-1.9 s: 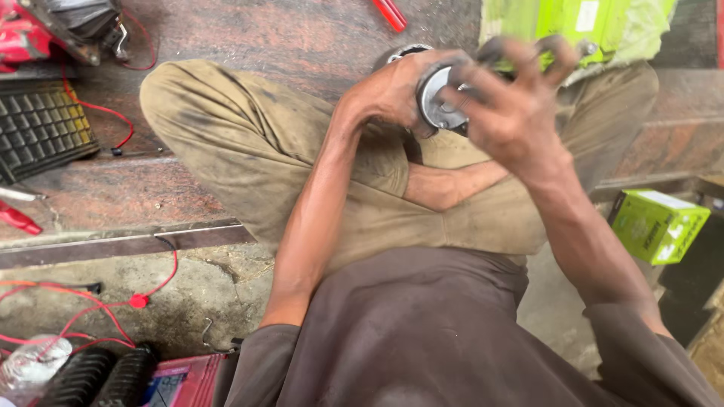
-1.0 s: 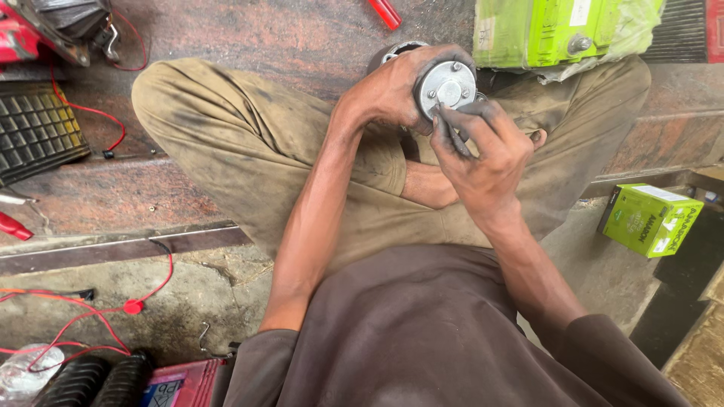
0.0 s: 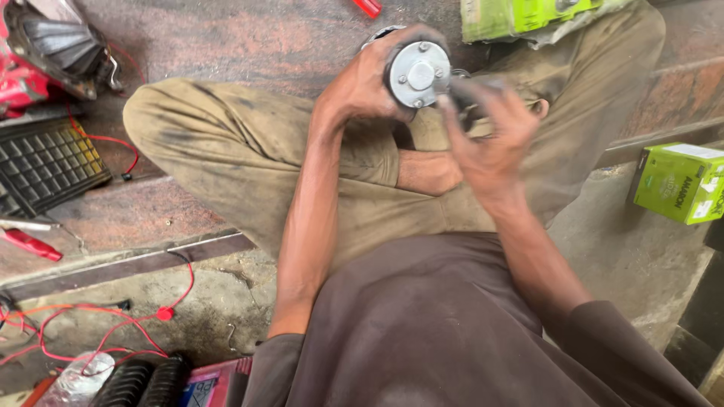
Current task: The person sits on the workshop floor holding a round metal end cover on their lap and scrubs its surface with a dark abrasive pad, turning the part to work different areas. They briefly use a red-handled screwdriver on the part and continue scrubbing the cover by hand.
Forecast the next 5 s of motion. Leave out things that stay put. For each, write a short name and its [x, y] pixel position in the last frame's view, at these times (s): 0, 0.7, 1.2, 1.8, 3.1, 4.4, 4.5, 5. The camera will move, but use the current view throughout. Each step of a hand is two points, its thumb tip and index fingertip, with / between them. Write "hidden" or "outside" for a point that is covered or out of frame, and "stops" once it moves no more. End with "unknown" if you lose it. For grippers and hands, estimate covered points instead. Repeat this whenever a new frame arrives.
starter motor with round silver end cover: [417, 75] [413, 72] [406, 64] [406, 59] [405, 55] stops
dark abrasive pad: [455, 102] [439, 153] [454, 133] [452, 63] [431, 38] hidden hidden hidden
left hand: [414, 117]/[438, 51] [418, 108]/[426, 40] [418, 95]/[412, 30] [419, 85]/[415, 23] [429, 79]/[413, 20] [422, 84]/[420, 25] [421, 79]/[420, 24] [419, 77]/[416, 18]
right hand: [444, 105]/[450, 91] [442, 128]/[448, 115] [445, 106]/[448, 91] [449, 51]/[455, 38] [421, 29]/[425, 18] [434, 59]/[410, 57] [431, 60]/[406, 58] [423, 56]/[396, 45]

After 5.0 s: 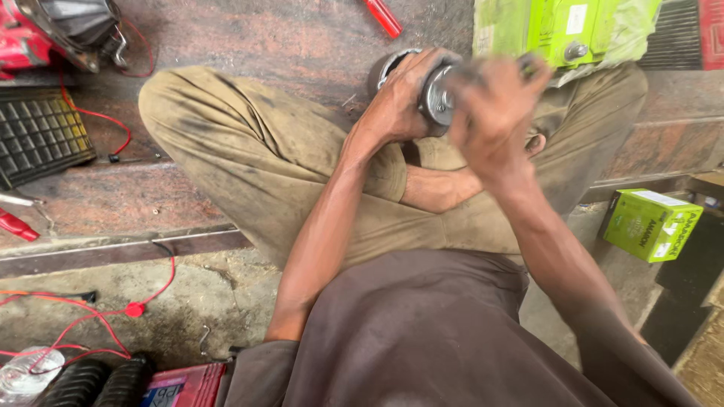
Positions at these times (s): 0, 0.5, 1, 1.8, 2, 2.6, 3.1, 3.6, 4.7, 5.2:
dark abrasive pad: hidden [460, 112] [482, 113] [455, 111] [460, 127] [442, 109] [455, 136] [458, 132] [453, 90] [449, 95]
right hand: [463, 99]/[442, 86] [466, 114]/[453, 109] [501, 119]/[478, 117] [443, 104]/[448, 91] [447, 115]/[452, 106] [434, 104]/[435, 92] [440, 119]/[445, 112] [466, 111]/[483, 93] [481, 84]/[459, 94] [473, 88]/[455, 94]

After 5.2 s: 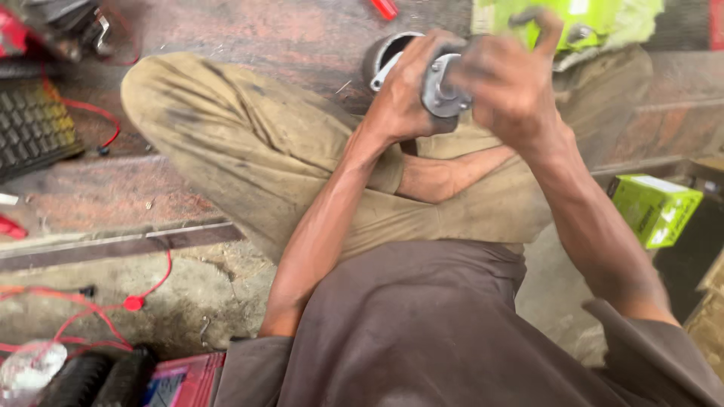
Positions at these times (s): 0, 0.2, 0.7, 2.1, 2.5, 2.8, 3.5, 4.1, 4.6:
dark abrasive pad: [455, 81] [455, 77] [472, 84] [478, 103] [475, 73] [473, 85] [482, 127] [485, 131] [453, 108]
left hand: [454, 113]/[463, 52] [449, 116]/[458, 50] [453, 109]/[457, 52] [462, 96]/[451, 44] [463, 96]/[446, 43] [455, 93]/[443, 43] [509, 42]/[503, 8] outside/[398, 21] [416, 5]/[393, 35]
right hand: [480, 74]/[461, 80] [487, 60]/[468, 62] [461, 69]/[469, 49] [467, 82]/[471, 70] [462, 73]/[470, 64] [456, 77]/[463, 64] [475, 134]/[482, 123] [492, 111]/[501, 88] [447, 96]/[457, 84]

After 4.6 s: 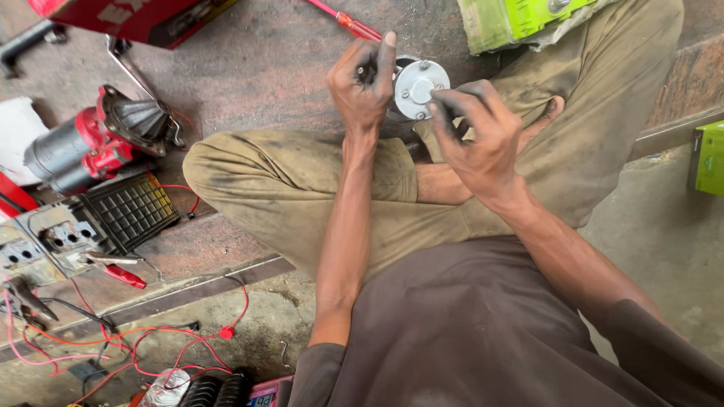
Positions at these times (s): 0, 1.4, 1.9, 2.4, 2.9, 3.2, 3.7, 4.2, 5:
dark abrasive pad: [443, 115] [436, 88] [441, 94] [491, 105] [463, 69] [437, 76] [441, 75] [443, 74] [443, 68]
left hand: [388, 36]/[378, 66] [380, 47]/[376, 68] [378, 51]/[374, 73] [399, 50]/[386, 69] [406, 50]/[390, 68] [407, 51]/[390, 69] [409, 48]/[387, 70] stops
right hand: [435, 106]/[440, 93] [437, 80]/[434, 69] [437, 86]/[437, 76] [491, 89]/[496, 66] [467, 64]/[457, 57] [450, 77]/[445, 65] [440, 74]/[440, 64] [441, 72]/[446, 64] [440, 66]/[443, 57]

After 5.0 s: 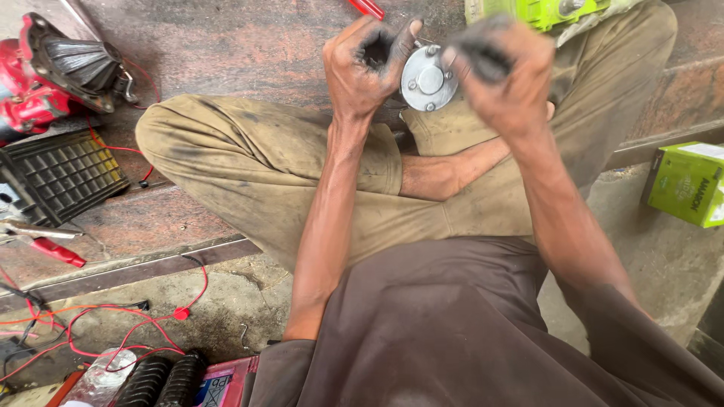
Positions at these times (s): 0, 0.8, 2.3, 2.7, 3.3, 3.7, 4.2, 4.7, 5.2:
dark abrasive pad: [452, 59] [431, 32] [462, 67] [459, 69] [461, 82] [464, 71] [459, 83] [450, 93] [464, 71]
left hand: [415, 24]/[390, 48] [414, 24]/[390, 46] [406, 23]/[388, 37] [409, 23]/[391, 37] [403, 22]/[384, 43] stops
right hand: [450, 56]/[454, 46] [438, 31]/[442, 23] [464, 61]/[466, 56] [456, 58]/[460, 51] [460, 70]/[468, 64] [457, 81]/[470, 75] [453, 76]/[460, 66] [453, 83]/[462, 73] [457, 79]/[466, 73]

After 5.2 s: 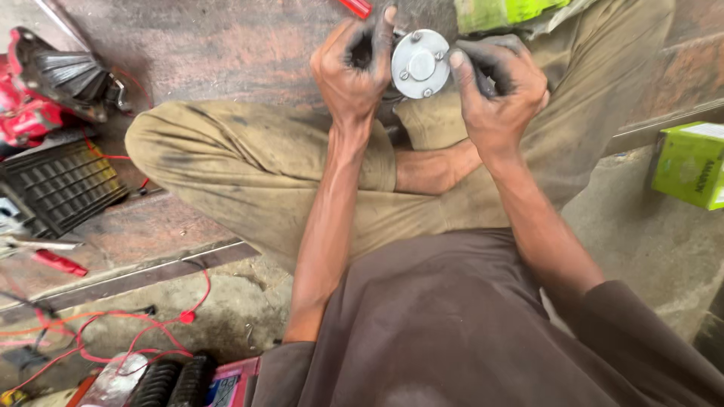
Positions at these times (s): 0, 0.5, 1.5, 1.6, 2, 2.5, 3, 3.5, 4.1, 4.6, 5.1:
starter motor with round silver end cover: [420, 64] [417, 67] [418, 64] [418, 66] [411, 73] [406, 76] [410, 77] [403, 76] [401, 78] [391, 77] [393, 80]
dark abrasive pad: [457, 61] [456, 70] [454, 66] [449, 78] [446, 46] [433, 76] [438, 111] [433, 77] [430, 109] [430, 95] [417, 116]
left hand: [387, 15]/[373, 44] [386, 13]/[375, 38] [379, 22]/[374, 29] [379, 35]/[372, 31] [397, 114]/[405, 26] [425, 93]/[400, 36] [429, 88]/[409, 31] [422, 83]/[401, 31] [393, 30]/[432, 32] [346, 74]/[390, 41] [368, 59]/[409, 43]
right hand: [451, 70]/[460, 63] [458, 64]/[466, 58] [442, 60]/[455, 61] [443, 71]/[454, 70] [442, 50]/[450, 45] [429, 72]/[438, 71] [429, 71]/[436, 63] [426, 70]/[432, 61] [423, 96]/[431, 91] [426, 79]/[430, 69] [409, 111]/[414, 100]

